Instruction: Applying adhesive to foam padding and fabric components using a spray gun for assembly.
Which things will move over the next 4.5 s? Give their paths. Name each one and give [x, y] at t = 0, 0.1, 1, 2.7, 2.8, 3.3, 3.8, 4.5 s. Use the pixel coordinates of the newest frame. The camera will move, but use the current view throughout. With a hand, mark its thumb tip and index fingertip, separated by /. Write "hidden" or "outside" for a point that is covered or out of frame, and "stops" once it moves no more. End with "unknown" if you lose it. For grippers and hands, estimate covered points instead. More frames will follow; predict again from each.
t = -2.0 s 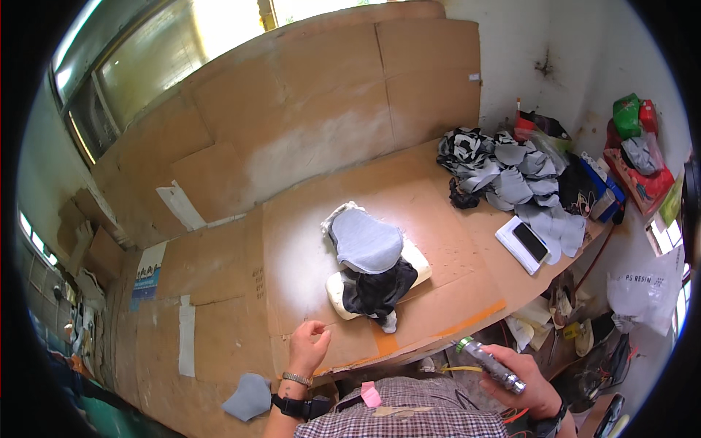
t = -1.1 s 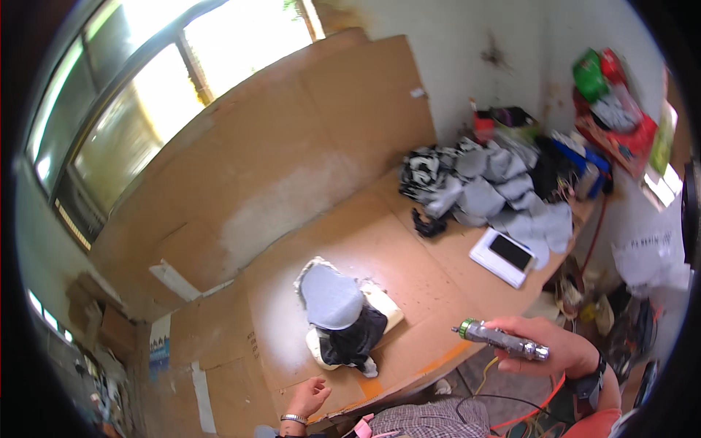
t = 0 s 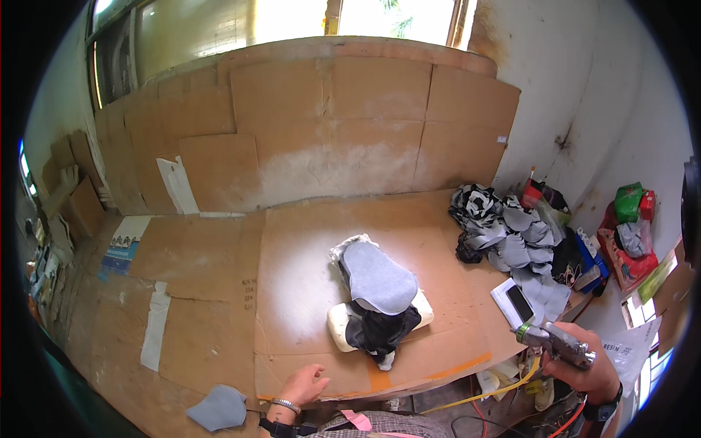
metal spray gun: [556, 343] [551, 350] [567, 316] [484, 303] [479, 297] [464, 307] [468, 380] [536, 371]
left hand: [328, 380]/[322, 370] [328, 381]/[322, 371] [354, 366]/[347, 360] [317, 347]/[318, 341] [388, 366]/[393, 361] [445, 377]/[445, 374] [429, 389]/[434, 394] [365, 391]/[361, 386]
right hand: [544, 368]/[544, 333] [542, 376]/[542, 340] [568, 335]/[556, 310] [488, 311]/[468, 312] [480, 304]/[460, 308] [468, 310]/[451, 314] [459, 398]/[463, 366] [527, 385]/[533, 358]

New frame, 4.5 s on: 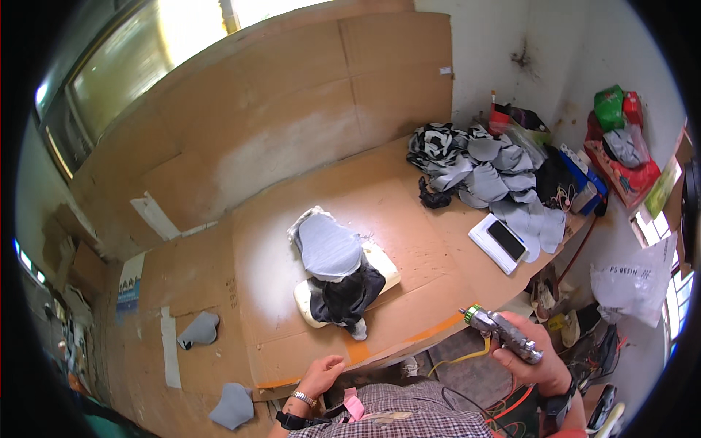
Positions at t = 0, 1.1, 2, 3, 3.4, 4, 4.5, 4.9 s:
metal spray gun: [504, 334] [461, 269] [416, 258] [500, 210] [508, 205] [433, 272] [414, 269] [438, 251]
gray fabric piece: [329, 247] [329, 247] [329, 247] [329, 247] [328, 246] [229, 267] [215, 363] [218, 366]
left hand: [344, 365]/[343, 360] [338, 360]/[336, 356] [318, 365]/[318, 361] [342, 287]/[344, 287] [340, 282]/[343, 283] [211, 271]/[214, 275] [232, 363]/[238, 364] [231, 358]/[235, 354]
right hand: [495, 352]/[497, 317] [466, 306]/[452, 263] [436, 295]/[418, 243] [516, 237]/[488, 211] [522, 235]/[500, 202] [440, 295]/[423, 268] [418, 291]/[408, 266] [434, 264]/[442, 249]

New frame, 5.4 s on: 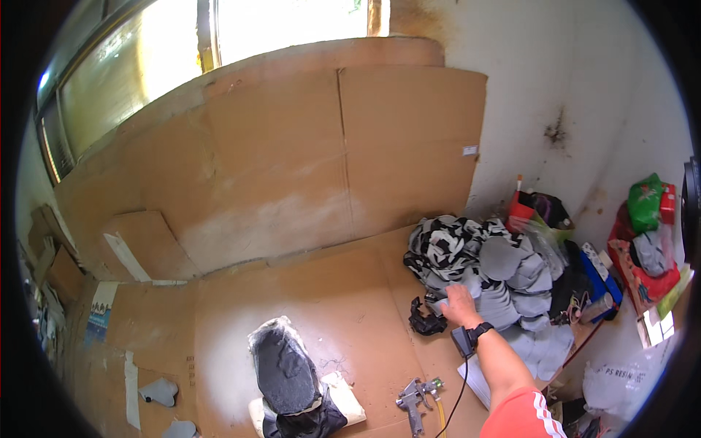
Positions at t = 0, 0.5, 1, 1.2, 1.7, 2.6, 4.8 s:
metal spray gun: [415, 396] [415, 396] [415, 396] [415, 396] [415, 396] [415, 396] outside
stack of gray fabric pieces: [444, 296] [466, 315] outside outside [255, 376] [295, 383] [294, 385]
left hand: outside/[197, 433] [207, 430]/[204, 426] outside outside [249, 389]/[250, 387] [267, 372]/[260, 353] [265, 410]/[260, 401]
right hand: [443, 304]/[447, 291] [449, 337]/[455, 332] [424, 418]/[406, 399] outside/[343, 429] [318, 367]/[298, 360] [333, 390]/[329, 383] outside

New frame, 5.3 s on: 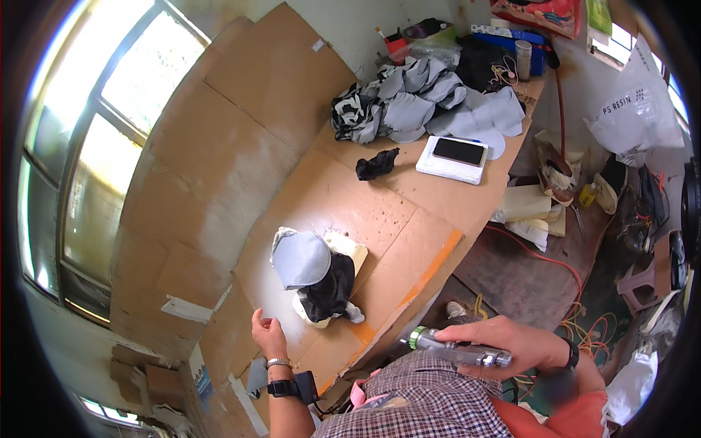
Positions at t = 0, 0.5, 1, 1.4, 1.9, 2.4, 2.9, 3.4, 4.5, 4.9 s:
metal spray gun: [458, 349] [498, 291] [505, 281] [508, 258] [382, 355] [211, 311] [219, 240] [288, 202] [291, 172] [317, 140]
left hand: [274, 319]/[261, 309] [305, 288]/[301, 280] [290, 282]/[287, 281] [294, 286]/[292, 283] [265, 319]/[262, 312] [290, 348]/[288, 343] [301, 356]/[300, 353] [308, 347]/[307, 345] [329, 330]/[329, 328] [341, 301]/[339, 300]
right hand: [466, 369]/[444, 331] [491, 336]/[476, 290] [492, 327]/[478, 287] [506, 311]/[490, 269] [435, 374]/[404, 334] [310, 324]/[274, 275] [290, 252]/[273, 221] [365, 211]/[340, 185] [364, 173]/[334, 164] [389, 155]/[357, 138]

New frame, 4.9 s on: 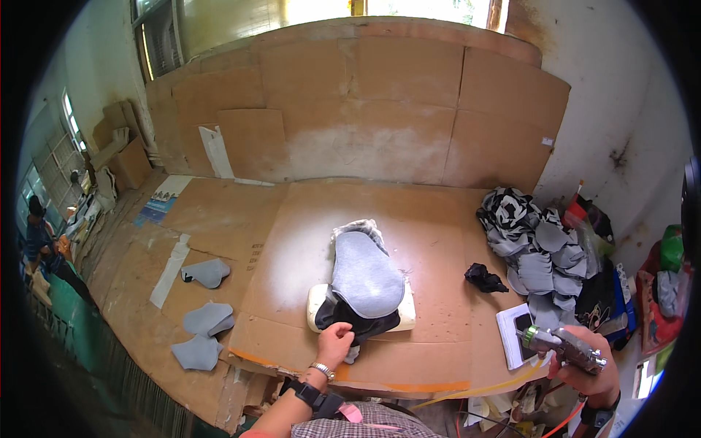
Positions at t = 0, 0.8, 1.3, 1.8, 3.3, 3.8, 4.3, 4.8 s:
metal spray gun: [562, 346] [484, 329] [380, 332] [417, 380] outside [516, 422] [514, 387] [512, 384]
gray fabric piece: [367, 274] [314, 295] [154, 375] [197, 394] stops
left hand: [351, 332]/[350, 328] [290, 313]/[295, 313] [183, 388]/[185, 383] [227, 361]/[227, 360] [335, 296]/[342, 285] [331, 289]/[333, 286] [323, 296]/[324, 291] [285, 310]/[287, 311]
right hand: [553, 380]/[553, 340] [478, 352]/[475, 318] [384, 349]/[372, 335] [408, 399]/[413, 365] outside outside/[517, 407] [503, 414]/[512, 372] [495, 409]/[505, 371]

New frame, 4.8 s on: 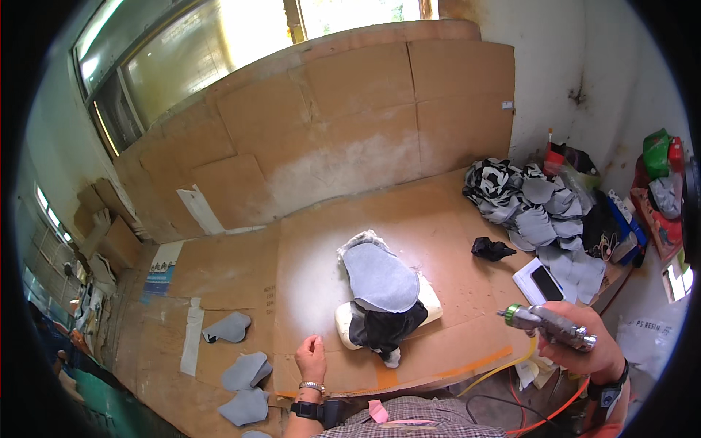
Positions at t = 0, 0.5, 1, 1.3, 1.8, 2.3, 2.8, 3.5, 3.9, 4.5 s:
metal spray gun: [550, 325] [515, 401] [532, 340] [562, 324] [584, 305] [571, 285] [533, 309] [429, 365] [430, 391] [483, 428]
gray fabric piece: [381, 277] [381, 277] [381, 277] [381, 277] [381, 277] [380, 279] [382, 277] [157, 399] [216, 435] outside
left hand: [318, 338]/[319, 339] [331, 349]/[333, 348] [316, 367]/[317, 365] [326, 368]/[327, 366] [379, 351]/[378, 345] [395, 318]/[390, 318] [366, 306]/[367, 310] [173, 413]/[176, 409] [229, 428]/[241, 422] [220, 429]/[234, 427]
right hand: [543, 352]/[539, 316] [507, 432]/[508, 386] [528, 373]/[520, 329] [560, 353]/[545, 317] [586, 327]/[574, 300] [570, 308]/[561, 279] [531, 329]/[522, 303] [430, 384]/[414, 357] [425, 409]/[417, 378] outside/[482, 416]

